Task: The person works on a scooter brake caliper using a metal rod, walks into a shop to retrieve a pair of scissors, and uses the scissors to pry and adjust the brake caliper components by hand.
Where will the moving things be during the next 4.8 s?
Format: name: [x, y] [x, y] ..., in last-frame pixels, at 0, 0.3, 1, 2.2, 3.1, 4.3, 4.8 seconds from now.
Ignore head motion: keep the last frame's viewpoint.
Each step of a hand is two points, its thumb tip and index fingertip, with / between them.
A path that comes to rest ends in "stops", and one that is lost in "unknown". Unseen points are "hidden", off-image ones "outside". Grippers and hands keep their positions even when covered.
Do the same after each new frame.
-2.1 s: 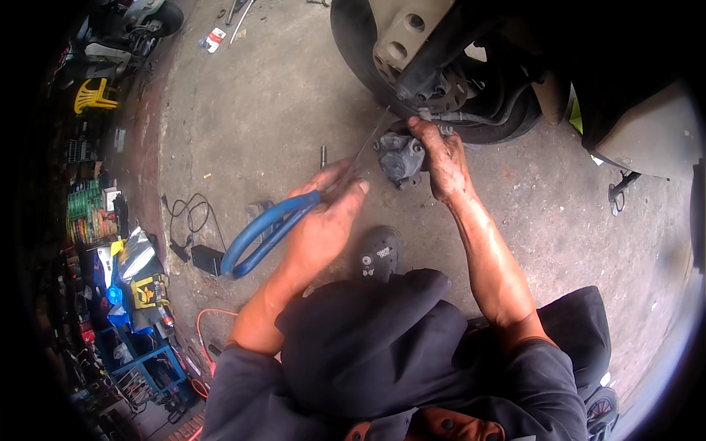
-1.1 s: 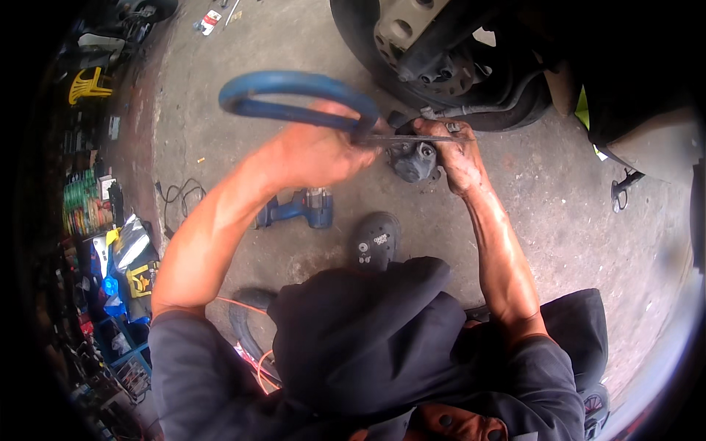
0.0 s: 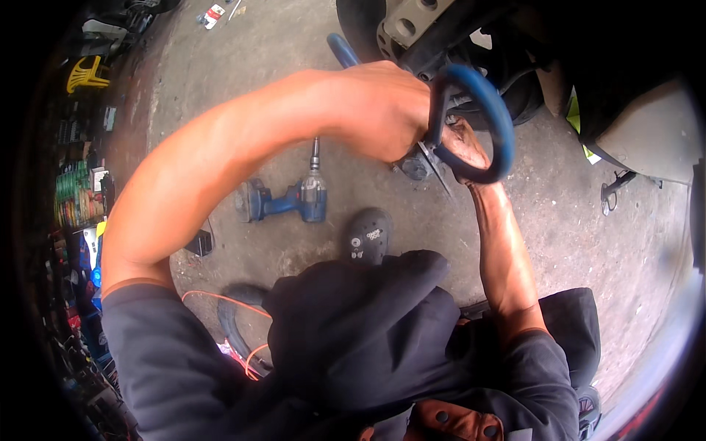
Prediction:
blue-handled scissors: [432, 135] [313, 137] [314, 150] [348, 190] [326, 175] [327, 154] [331, 149]
grey brake caliper: [415, 166] [409, 148] [409, 142] [411, 136] [408, 138] [409, 137] [415, 137]
left hand: [401, 139]/[419, 139] [344, 149]/[345, 141] [361, 151]/[355, 138] [369, 168]/[372, 149] [368, 160]/[362, 146] [365, 143]/[367, 137] [366, 142]/[371, 147]
right hand: [428, 123]/[417, 133] [426, 113]/[413, 122] [428, 110]/[408, 113] [436, 108]/[416, 107] [430, 108]/[407, 112] [435, 110]/[418, 113] [440, 109]/[422, 112]

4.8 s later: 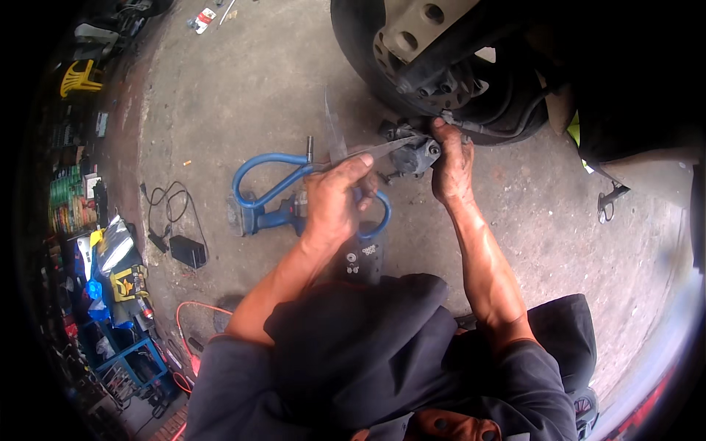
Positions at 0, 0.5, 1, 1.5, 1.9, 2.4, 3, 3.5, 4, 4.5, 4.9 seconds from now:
blue-handled scissors: [327, 166] [319, 167] [326, 166] [327, 170] [345, 177] [333, 163] [317, 167] [320, 190] [333, 179] [342, 188] [357, 179]
left hand: [364, 159]/[368, 164] [359, 159]/[363, 158] [368, 159]/[368, 151] [370, 163]/[367, 151] [378, 167]/[374, 155] [371, 159]/[374, 166] [359, 158]/[360, 151] [353, 171]/[343, 141] [319, 178]/[342, 140] [340, 182]/[352, 146] [343, 180]/[364, 149]
right hand: [440, 122]/[421, 124] [443, 118]/[427, 114] [441, 119]/[419, 122] [438, 122]/[417, 123] [434, 124]/[425, 140] [447, 122]/[427, 121] [452, 117]/[427, 116] [444, 115]/[420, 119] [445, 113]/[415, 125] [443, 114]/[422, 118] [436, 111]/[427, 130]

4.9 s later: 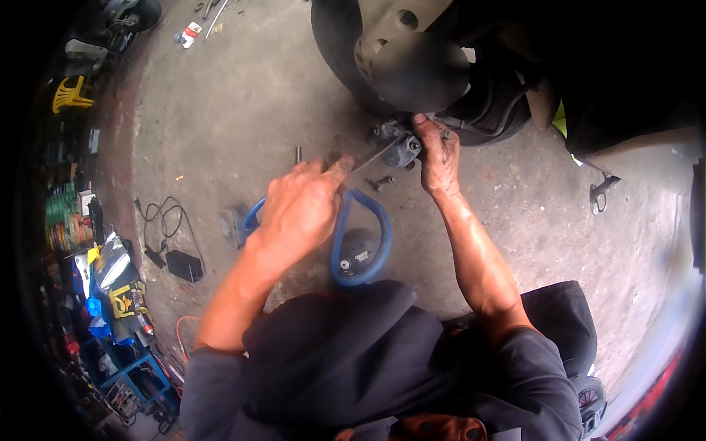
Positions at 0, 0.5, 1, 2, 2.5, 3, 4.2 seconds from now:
blue-handled scissors: [345, 187] [360, 185] [369, 181] [358, 198] [321, 202] [299, 198] [329, 198]
left hand: [332, 189]/[351, 158] [341, 195]/[352, 161] [356, 198]/[364, 157] [343, 197]/[358, 161] [340, 196]/[321, 190] [289, 209]/[281, 197] [326, 231]/[314, 210]
right hand: [421, 116]/[413, 135] [418, 114]/[414, 135] [421, 112]/[416, 136] [423, 113]/[404, 117] [426, 112]/[403, 117] [429, 112]/[402, 119] [420, 117]/[413, 134]

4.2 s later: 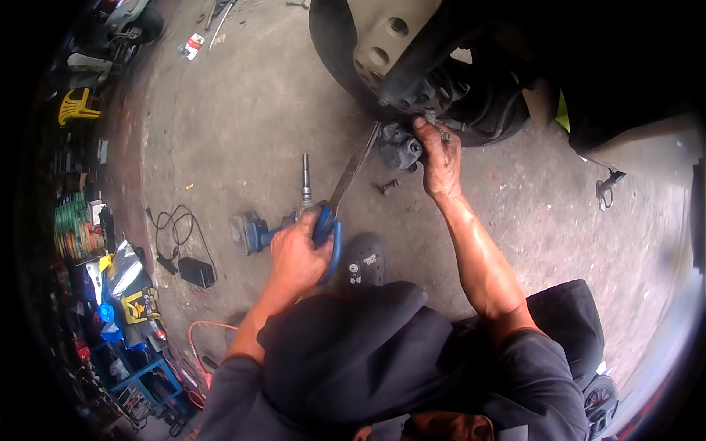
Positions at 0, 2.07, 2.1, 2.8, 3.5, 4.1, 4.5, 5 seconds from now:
blue-handled scissors: [334, 203] [338, 193] [339, 189] [329, 192] [342, 200] [351, 201] [330, 191] [319, 181]
grey brake caliper: [400, 149] [399, 150] [400, 149] [396, 155] [399, 157] [399, 155] [401, 159] [401, 163]
left hand: [332, 235]/[321, 216] [331, 217]/[326, 192] [332, 214]/[326, 190] [311, 225]/[305, 193] [335, 227]/[332, 206] [349, 227]/[340, 205] [307, 225]/[309, 201] [293, 206]/[297, 188]
right hand: [420, 121]/[414, 138] [421, 114]/[408, 128] [422, 114]/[408, 128] [411, 123]/[404, 139] [418, 121]/[412, 140] [415, 120]/[408, 134] [412, 123]/[409, 144] [407, 131]/[411, 147]

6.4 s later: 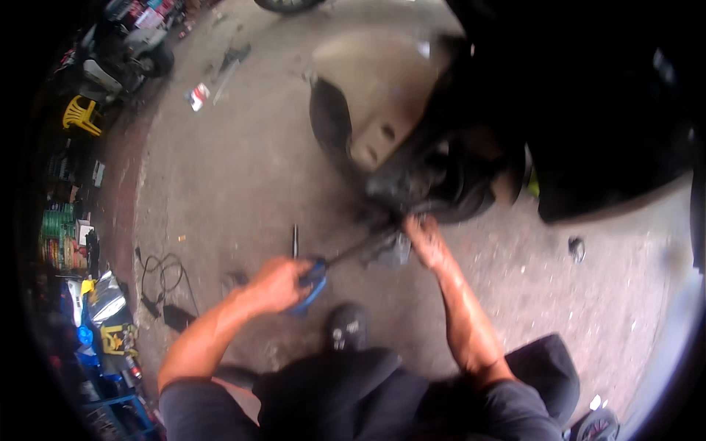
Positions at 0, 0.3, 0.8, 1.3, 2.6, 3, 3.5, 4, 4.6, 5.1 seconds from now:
blue-handled scissors: [325, 266] [328, 271] [339, 277] [318, 274] [335, 284] [334, 280] [334, 280] [334, 280] [327, 279] [312, 277]
grey brake caliper: [394, 245] [391, 252] [403, 248] [400, 250] [402, 246] [405, 250] [409, 251] [402, 244] [388, 243] [386, 241]
left hand: [310, 285]/[314, 269] [315, 290]/[323, 272] [331, 293]/[331, 275] [305, 290]/[311, 277] [342, 305]/[329, 295] [331, 233]/[326, 228] [336, 219]/[331, 215] [357, 260]/[350, 250] [334, 278]/[326, 270] [310, 272]/[311, 263]
right hand: [399, 215]/[397, 227] [394, 240]/[393, 227] [391, 250]/[393, 235] [394, 260]/[395, 235] [412, 228]/[405, 216] [416, 238]/[407, 221] [418, 242]/[412, 221] [415, 225]/[409, 211] [404, 221]/[390, 218] [404, 216]/[389, 214]

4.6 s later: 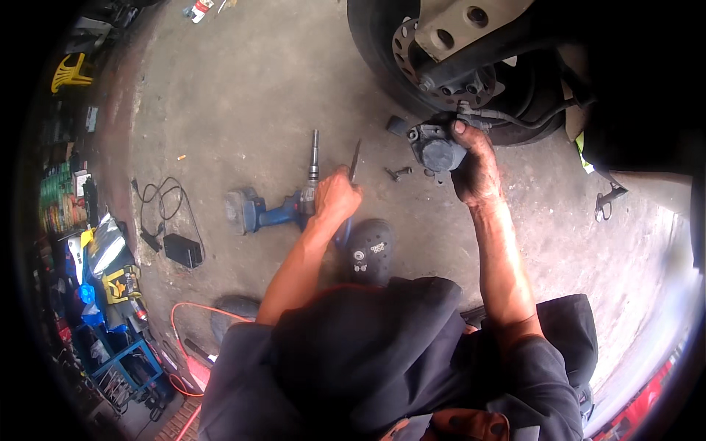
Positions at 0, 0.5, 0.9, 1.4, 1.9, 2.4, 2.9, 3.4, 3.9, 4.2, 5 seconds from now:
blue-handled scissors: [350, 187] [335, 184] [352, 187] [561, 152] [519, 123] [361, 142] [387, 165] [410, 187] stops
grey brake caliper: [437, 148] [434, 146] [432, 147] [428, 155] [432, 145] [439, 149] [431, 133] [420, 133] [419, 136] [417, 142] [432, 162]
left hand: [355, 187]/[346, 177] [329, 179]/[330, 169] [341, 175]/[339, 170] [359, 152]/[346, 118] [407, 101]/[400, 93] [354, 137]/[350, 137] [412, 188]/[395, 121] [411, 142]/[396, 119] [396, 121]/[399, 119] [405, 130]/[402, 122] [415, 177]/[429, 171]
right hand: [461, 123]/[439, 120] [461, 118]/[438, 115] [466, 110]/[439, 113] [458, 113]/[430, 115] [457, 117]/[432, 122] [465, 120]/[443, 127] [463, 112]/[436, 116] [465, 134]/[442, 126] [467, 114]/[433, 120] [452, 122]/[438, 136] [467, 125]/[426, 122]

